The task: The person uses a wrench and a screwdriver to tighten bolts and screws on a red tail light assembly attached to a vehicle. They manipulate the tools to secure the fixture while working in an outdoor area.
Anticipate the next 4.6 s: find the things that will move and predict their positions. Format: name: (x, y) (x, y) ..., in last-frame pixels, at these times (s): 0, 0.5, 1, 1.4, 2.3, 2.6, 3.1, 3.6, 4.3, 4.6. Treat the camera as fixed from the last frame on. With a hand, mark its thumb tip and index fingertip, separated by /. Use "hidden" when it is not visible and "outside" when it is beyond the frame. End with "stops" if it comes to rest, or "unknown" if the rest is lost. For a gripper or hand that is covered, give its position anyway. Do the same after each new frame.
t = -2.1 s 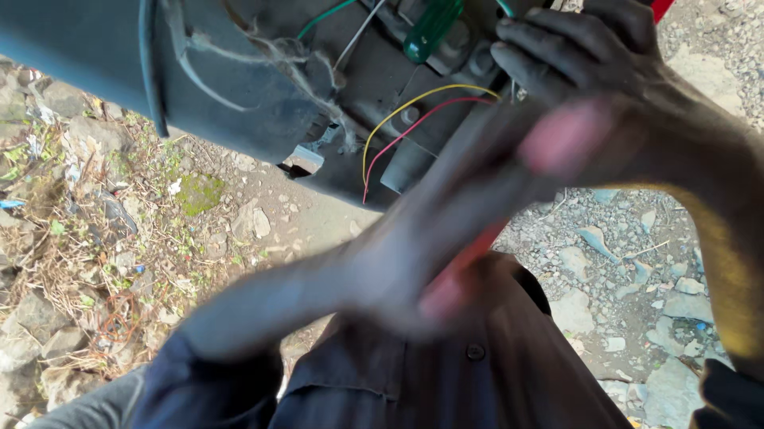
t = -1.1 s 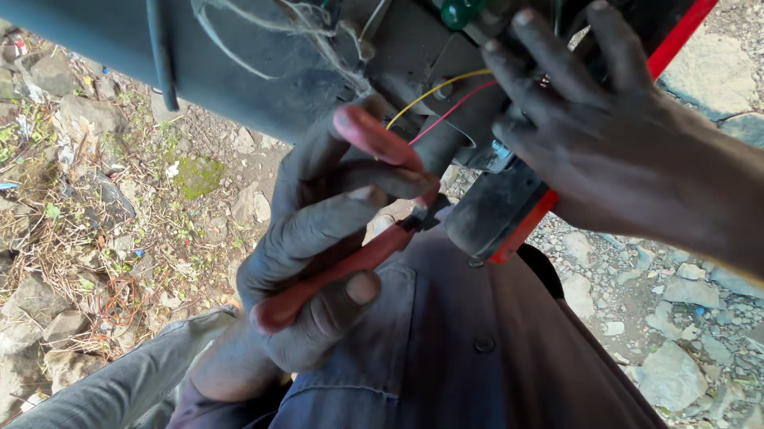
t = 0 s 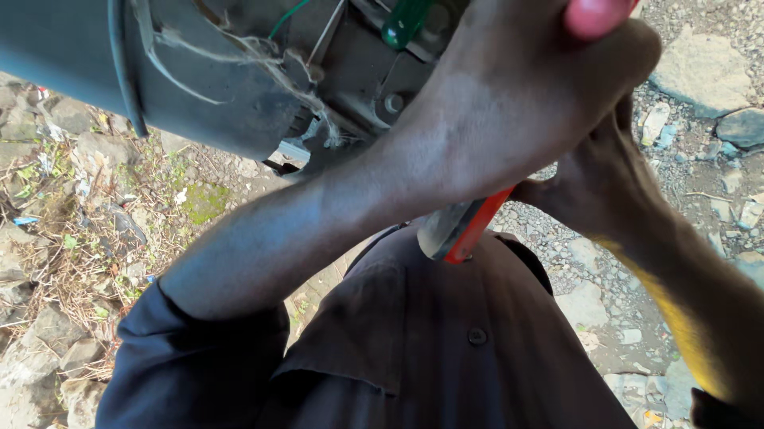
red-handled pliers: (597, 14) (579, 96) (562, 173) (420, 263) (418, 234) (502, 136) (424, 205) (410, 211) (519, 117) (430, 233)
left hand: (626, 45)/(602, 59) (579, 66)/(522, 65) (597, 231)/(645, 149) (405, 340)/(463, 289) (411, 306)/(449, 260) (518, 156)/(554, 22) (449, 266)/(488, 150) (429, 247)/(433, 162) (604, 125)/outside (433, 305)/(457, 259)
right hand: (483, 197)/(521, 77) (483, 207)/(498, 125) (487, 189)/(510, 90) (483, 186)/(533, 69) (479, 187)/(523, 68) (482, 182)/(518, 58) (473, 190)/(516, 70) (468, 187)/(517, 72) (465, 178)/(511, 70) (472, 177)/(517, 72)

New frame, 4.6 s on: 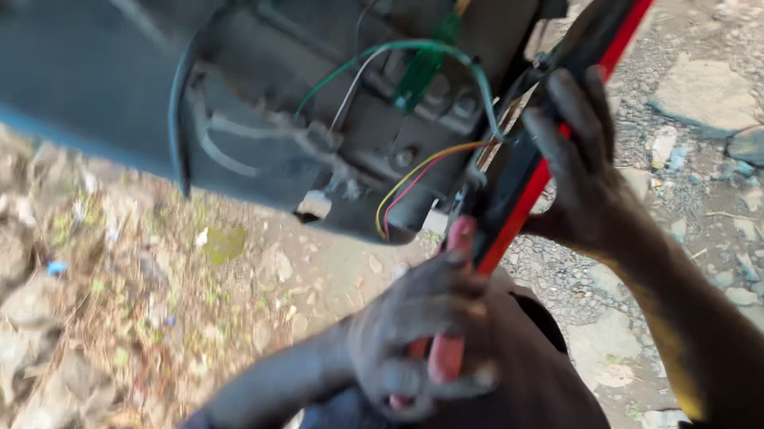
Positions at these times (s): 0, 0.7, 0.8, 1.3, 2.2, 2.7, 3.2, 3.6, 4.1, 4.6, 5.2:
red-handled pliers: (455, 274) (447, 273) (461, 258) (483, 293) (430, 274) (427, 263) (569, 176) (448, 304) (341, 290) (343, 297) (340, 298)
left hand: (462, 349)/(486, 303) (433, 352)/(471, 314) (452, 315)/(482, 254) (494, 301)/(543, 237) (436, 345)/(437, 335) (450, 285)/(457, 191) (595, 177)/(606, 77) (419, 363)/(475, 301) (323, 336)/(302, 286) (325, 325)/(324, 281) (350, 312)/(358, 281)
right hand: (492, 213)/(531, 114) (489, 221)/(529, 116) (492, 206)/(530, 109) (490, 216)/(525, 118) (492, 221)/(529, 109) (490, 226)/(472, 159) (516, 153)/(533, 104) (520, 206)/(508, 158) (496, 177)/(475, 178) (474, 196)/(492, 182) (484, 184)/(488, 190)

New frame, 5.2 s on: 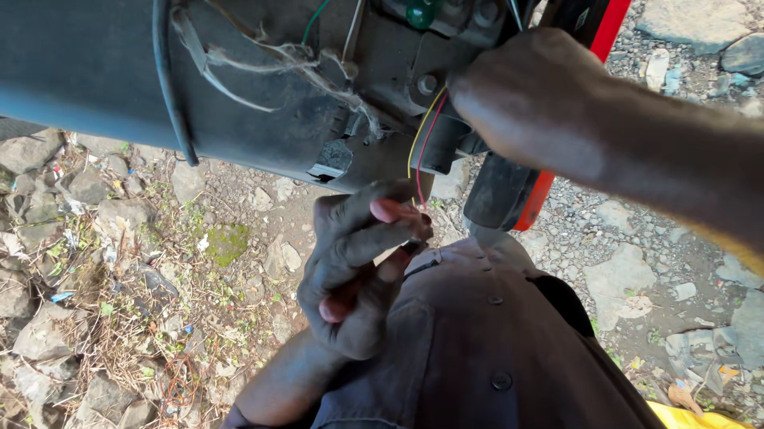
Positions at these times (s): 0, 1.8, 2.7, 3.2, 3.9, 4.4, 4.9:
red-handled pliers: (384, 244) (499, 182) (476, 84) (449, 188) (505, 65) outside outside
left hand: (397, 259)/(401, 222) (554, 119)/(557, 93) (507, 129)/(511, 114) (510, 160)/(516, 148) (543, 51)/(552, 33) (582, 22)/outside (541, 39)/outside

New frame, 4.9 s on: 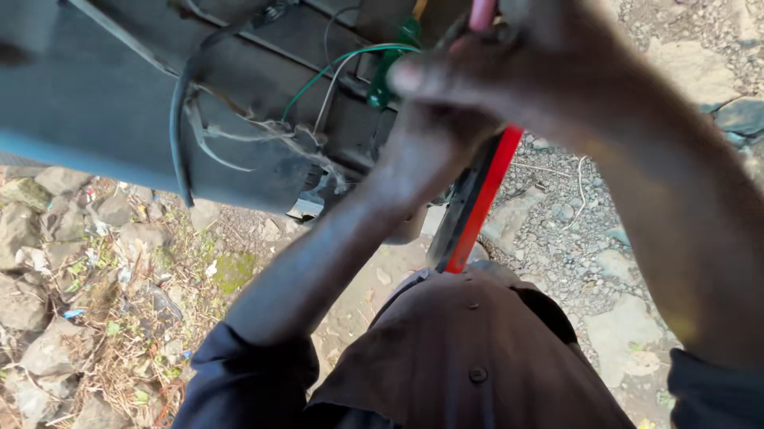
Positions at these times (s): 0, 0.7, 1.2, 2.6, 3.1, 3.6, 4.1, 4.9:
red-handled pliers: (480, 21) (497, 22) (473, 37) (486, 181) (494, 17) (482, 42) (455, 127) (494, 34)
left hand: (488, 121)/(488, 80) (502, 109)/(508, 27) (496, 118)/(501, 60) (522, 156)/(517, 146) (505, 111)/(505, 77) (501, 121)/(505, 85) (473, 166)/(477, 131) (499, 123)/(498, 81)
right hand: (438, 120)/(487, 58) (446, 95)/(468, 60) (450, 89)/(467, 54) unknown

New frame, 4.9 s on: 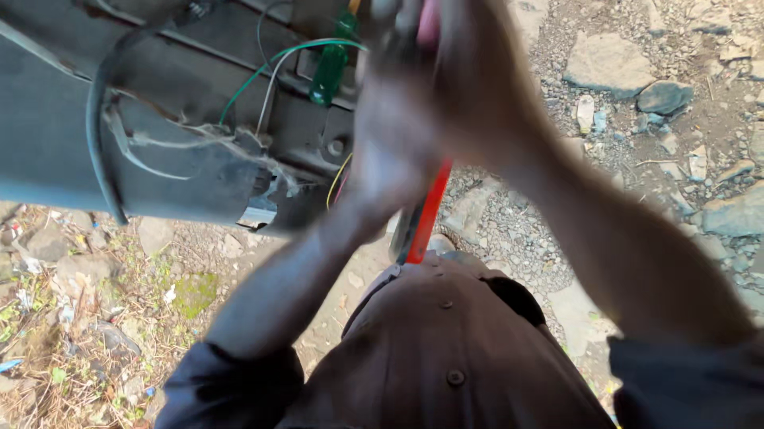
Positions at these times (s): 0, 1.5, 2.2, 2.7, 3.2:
red-handled pliers: (429, 30) (369, 277) (439, 65) (427, 134) (416, 198)
left hand: (444, 117)/(440, 76) (430, 192)/(427, 162) (475, 75)/(469, 71) unknown
right hand: (356, 115)/(380, 13) (315, 216)/(334, 172) (405, 83)/(420, 37) unknown

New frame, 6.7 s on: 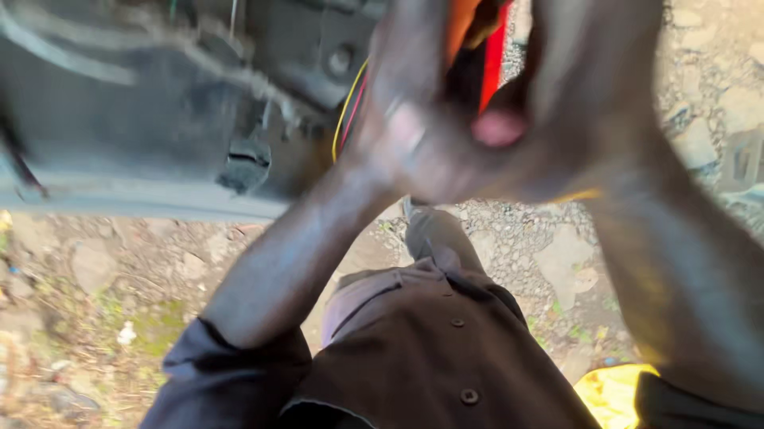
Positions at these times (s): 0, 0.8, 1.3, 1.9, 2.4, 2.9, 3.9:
red-handled pliers: (483, 83) (318, 78) (365, 267) (297, 72) outside outside outside
left hand: (517, 95)/outside (310, 116)/(299, 69) (327, 274)/(376, 234) (241, 78)/(298, 89) outside outside outside
right hand: (467, 124)/outside outside outside outside outside outside outside

